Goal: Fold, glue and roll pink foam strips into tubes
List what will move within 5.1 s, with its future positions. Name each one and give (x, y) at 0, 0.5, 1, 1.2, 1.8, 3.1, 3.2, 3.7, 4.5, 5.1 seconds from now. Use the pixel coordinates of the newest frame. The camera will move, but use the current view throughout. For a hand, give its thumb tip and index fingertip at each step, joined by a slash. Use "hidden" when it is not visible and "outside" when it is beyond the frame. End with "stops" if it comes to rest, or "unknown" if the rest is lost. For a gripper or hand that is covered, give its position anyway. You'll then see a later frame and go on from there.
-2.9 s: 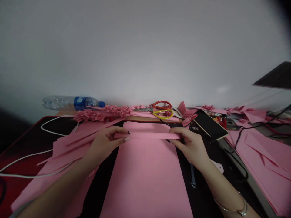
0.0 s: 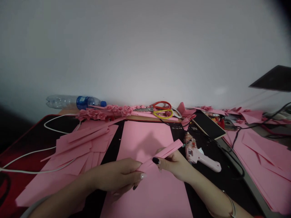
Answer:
folded pink foam strip: (149, 165) (148, 162) (148, 163) (148, 162) (148, 163) (146, 166) (147, 166) (153, 155) (152, 155) (150, 150)
left hand: (144, 174)/(136, 186) (140, 169)/(133, 175) (136, 167)/(132, 172) (136, 167)/(131, 172) (135, 165)/(130, 170) (153, 172)/(141, 189) (154, 171)/(144, 188) (149, 162)/(143, 179) (145, 166)/(154, 177) (146, 157)/(150, 162)
right hand: (153, 160)/(160, 170) (155, 167)/(162, 166) (157, 162)/(162, 167) (156, 163)/(160, 166) (157, 163)/(159, 166) (158, 152)/(161, 167) (154, 156)/(161, 172) (168, 139)/(178, 159) (168, 141)/(174, 156) (163, 148)/(165, 148)

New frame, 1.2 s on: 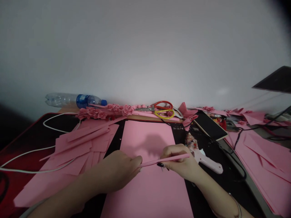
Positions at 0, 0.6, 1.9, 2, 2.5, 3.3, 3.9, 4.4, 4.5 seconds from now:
folded pink foam strip: (149, 163) (150, 164) (148, 167) (149, 168) (155, 156) (153, 156) (152, 151) stops
left hand: (137, 168)/(132, 173) (136, 166)/(131, 171) (154, 174)/(143, 191) (156, 173)/(145, 191) (151, 163)/(144, 181) (147, 168)/(156, 178) (147, 158)/(151, 163) (148, 159)/(152, 160) (147, 159)/(152, 160)
right hand: (158, 165)/(162, 167) (159, 165)/(161, 168) (160, 154)/(163, 168) (156, 157)/(163, 174) (171, 140)/(180, 161) (171, 142)/(176, 157) (165, 149)/(167, 149) (170, 144)/(169, 149) (170, 143)/(170, 149)

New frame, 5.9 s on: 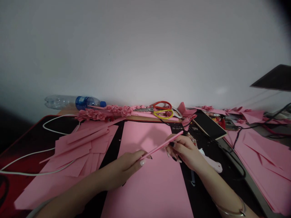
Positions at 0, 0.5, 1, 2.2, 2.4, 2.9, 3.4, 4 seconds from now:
folded pink foam strip: (151, 152) (151, 152) (151, 153) hidden hidden hidden (146, 142) (146, 141)
pale pink hot glue gun: (201, 154) (201, 154) (201, 154) (198, 136) (181, 138) (180, 141) (181, 140) (183, 139)
right hand: (171, 145)/(169, 150) (169, 144)/(169, 150) (171, 147)/(167, 149) (187, 142)/(190, 148) (174, 142)/(179, 149) (174, 145)/(175, 152) (175, 145)/(177, 152) (176, 142)/(179, 151)

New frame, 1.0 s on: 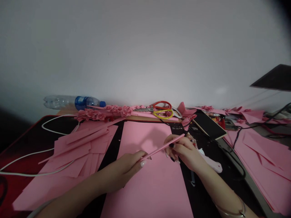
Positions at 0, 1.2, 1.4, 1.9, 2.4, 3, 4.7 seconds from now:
folded pink foam strip: (151, 154) hidden hidden hidden (146, 142) stops
pale pink hot glue gun: (201, 154) (198, 137) (181, 138) (180, 141) (181, 141) (183, 139) (173, 146)
right hand: (171, 147)/(167, 149) (187, 142)/(190, 148) (174, 142)/(178, 149) (173, 145)/(175, 152) (175, 145)/(177, 153) (176, 142)/(179, 151) (169, 151)/(173, 159)

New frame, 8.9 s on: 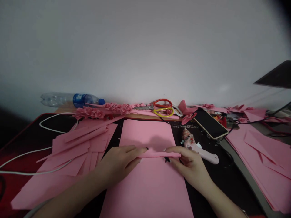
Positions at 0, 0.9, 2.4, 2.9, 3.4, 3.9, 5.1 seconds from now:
folded pink foam strip: (146, 154) (143, 158) stops
left hand: (138, 156)/(146, 150) (143, 160)/(149, 154) (142, 159)/(141, 162) (140, 159)/(144, 159) (137, 158)/(143, 159) (135, 158)/(143, 158) (129, 163)/(141, 167)
right hand: (170, 158)/(164, 154) (163, 161)/(160, 157) (161, 162)/(158, 158) (162, 162)/(158, 158) (162, 161)/(156, 156) (163, 160)/(156, 154) (164, 160)/(156, 153)

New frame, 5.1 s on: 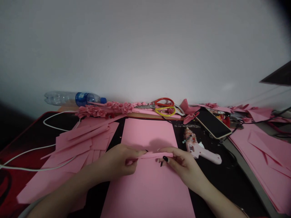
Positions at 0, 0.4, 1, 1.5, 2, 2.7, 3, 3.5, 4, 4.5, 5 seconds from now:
folded pink foam strip: (142, 156) (142, 156) (144, 157) (143, 159) (146, 160) (147, 162) (146, 162) (144, 161) (142, 152) (139, 143) (140, 142)
pale pink hot glue gun: (196, 150) (196, 150) (196, 150) (196, 150) (196, 150) (196, 150) (196, 150) (196, 150) (196, 150) (195, 149) (203, 138)
right hand: (166, 159)/(158, 152) (165, 159)/(159, 151) (167, 159)/(160, 157) (168, 158)/(160, 151) (160, 162)/(161, 157) (161, 160)/(162, 157) (161, 160)/(160, 155) (165, 159)/(158, 151) (189, 145)/(185, 133) (202, 153)/(196, 140) (199, 145)/(195, 136)

